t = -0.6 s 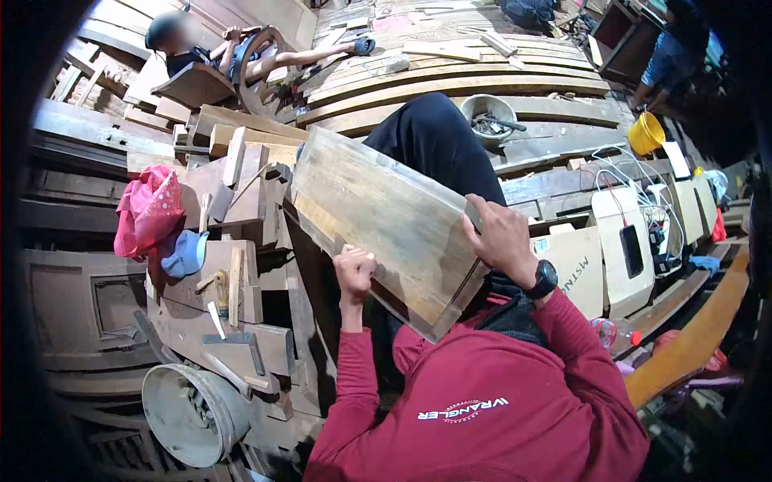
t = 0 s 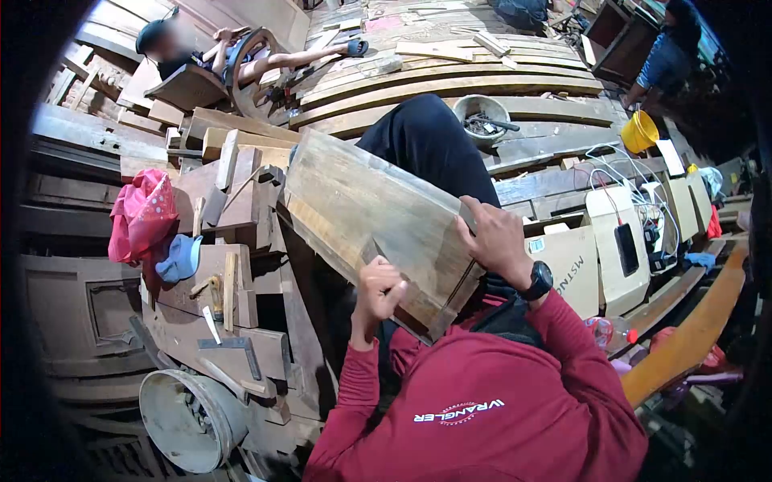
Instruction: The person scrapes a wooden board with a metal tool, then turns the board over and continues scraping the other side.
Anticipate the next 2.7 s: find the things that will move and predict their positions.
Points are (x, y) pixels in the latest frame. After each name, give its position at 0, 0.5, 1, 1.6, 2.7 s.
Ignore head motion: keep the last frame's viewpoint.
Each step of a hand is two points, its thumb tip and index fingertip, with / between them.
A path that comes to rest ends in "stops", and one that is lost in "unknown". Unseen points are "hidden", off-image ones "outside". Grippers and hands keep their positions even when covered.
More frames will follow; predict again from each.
small metal scraper: (372, 252) (343, 236) (374, 249) (375, 245) (395, 237)
left hand: (404, 282)/(389, 293) (378, 250)/(369, 266) (406, 272)/(393, 284) (422, 277)/(412, 285) (433, 274)/(415, 283)

